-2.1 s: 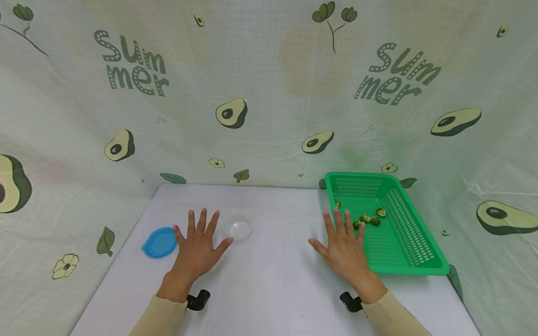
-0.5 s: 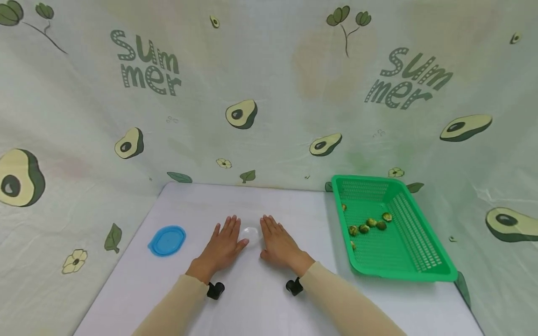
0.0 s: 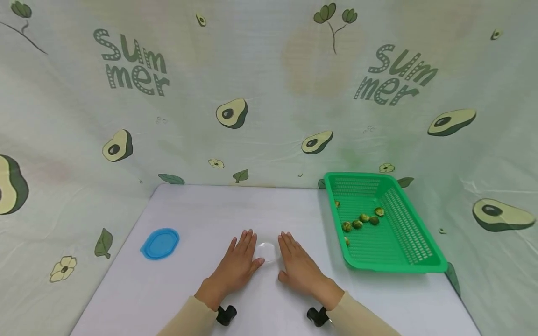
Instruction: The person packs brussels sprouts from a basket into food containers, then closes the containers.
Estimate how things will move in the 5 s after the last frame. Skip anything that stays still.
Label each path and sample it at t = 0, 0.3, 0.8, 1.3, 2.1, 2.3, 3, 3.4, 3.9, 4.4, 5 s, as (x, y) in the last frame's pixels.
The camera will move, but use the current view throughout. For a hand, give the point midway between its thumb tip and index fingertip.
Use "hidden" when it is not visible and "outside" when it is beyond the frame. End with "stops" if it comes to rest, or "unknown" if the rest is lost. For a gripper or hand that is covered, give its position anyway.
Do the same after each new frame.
right hand: (281, 257) (288, 262) (288, 263) (286, 263) (285, 262) (285, 262) (320, 227) (360, 190) (363, 209) (363, 222) (358, 223)

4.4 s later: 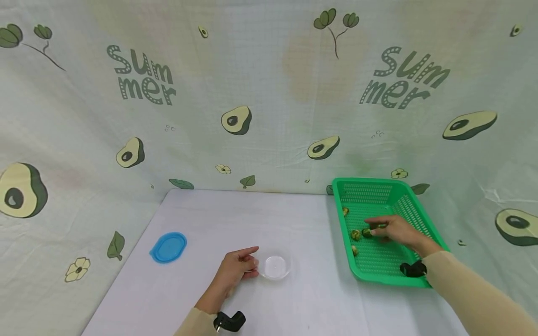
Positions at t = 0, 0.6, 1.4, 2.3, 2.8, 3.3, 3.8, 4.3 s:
brussels sprout: (367, 232) (364, 229) (366, 230) (370, 218) (372, 211) (367, 208) (352, 212) (332, 220)
right hand: (373, 230) (367, 231) (368, 234) (373, 221) (377, 214) (371, 211) (355, 214) (335, 224)

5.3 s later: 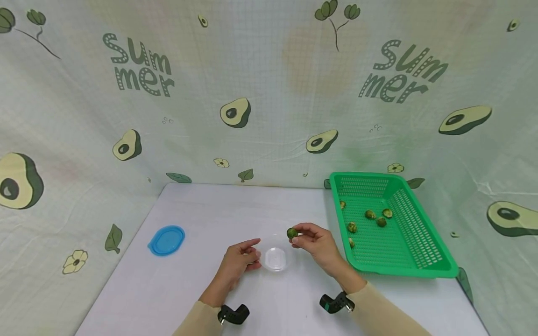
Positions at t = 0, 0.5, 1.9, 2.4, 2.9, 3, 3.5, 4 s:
brussels sprout: (292, 233) (281, 239) (273, 246) (271, 244) (269, 249) stops
right hand: (295, 238) (282, 243) (275, 252) (273, 251) (270, 255) stops

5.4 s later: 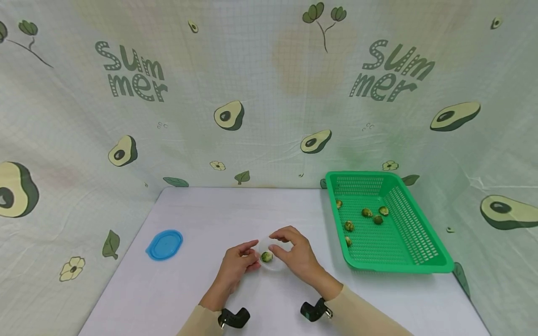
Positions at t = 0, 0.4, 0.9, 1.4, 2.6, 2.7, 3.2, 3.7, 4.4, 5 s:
brussels sprout: (349, 226) (349, 226) (349, 226) (349, 226) (349, 226) (347, 224) (346, 223) (353, 212) (341, 206) (319, 210)
right hand: (271, 245) (290, 235) (343, 194) (355, 198) (353, 228) (354, 228) (353, 228) (357, 217) (348, 210) (325, 213)

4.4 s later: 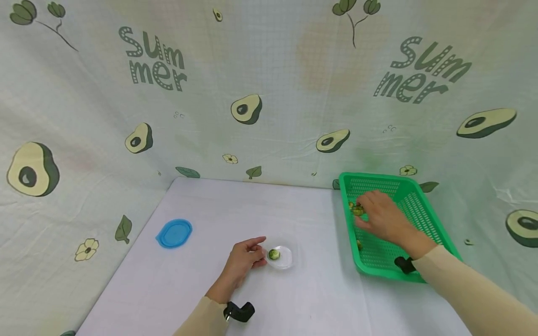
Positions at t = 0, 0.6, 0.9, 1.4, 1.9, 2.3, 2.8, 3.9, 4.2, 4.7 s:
brussels sprout: (357, 209) (334, 212) (321, 218) (300, 230) (283, 243) (281, 245) (279, 246) (282, 249) stops
right hand: (364, 214) (339, 216) (326, 221) (304, 234) (285, 248) (283, 251) (281, 251) (282, 249) (285, 247) (330, 218)

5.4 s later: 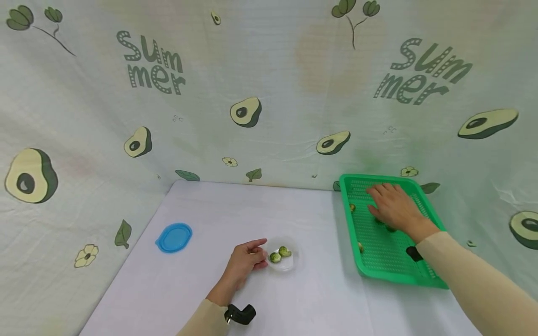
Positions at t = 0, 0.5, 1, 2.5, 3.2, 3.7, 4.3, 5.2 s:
brussels sprout: (381, 219) (381, 219) (378, 218) (366, 205) (350, 208) (332, 211) (301, 229) (282, 252)
right hand: (374, 202) (379, 220) (381, 221) (370, 210) (356, 214) (339, 216) (305, 233) (286, 258)

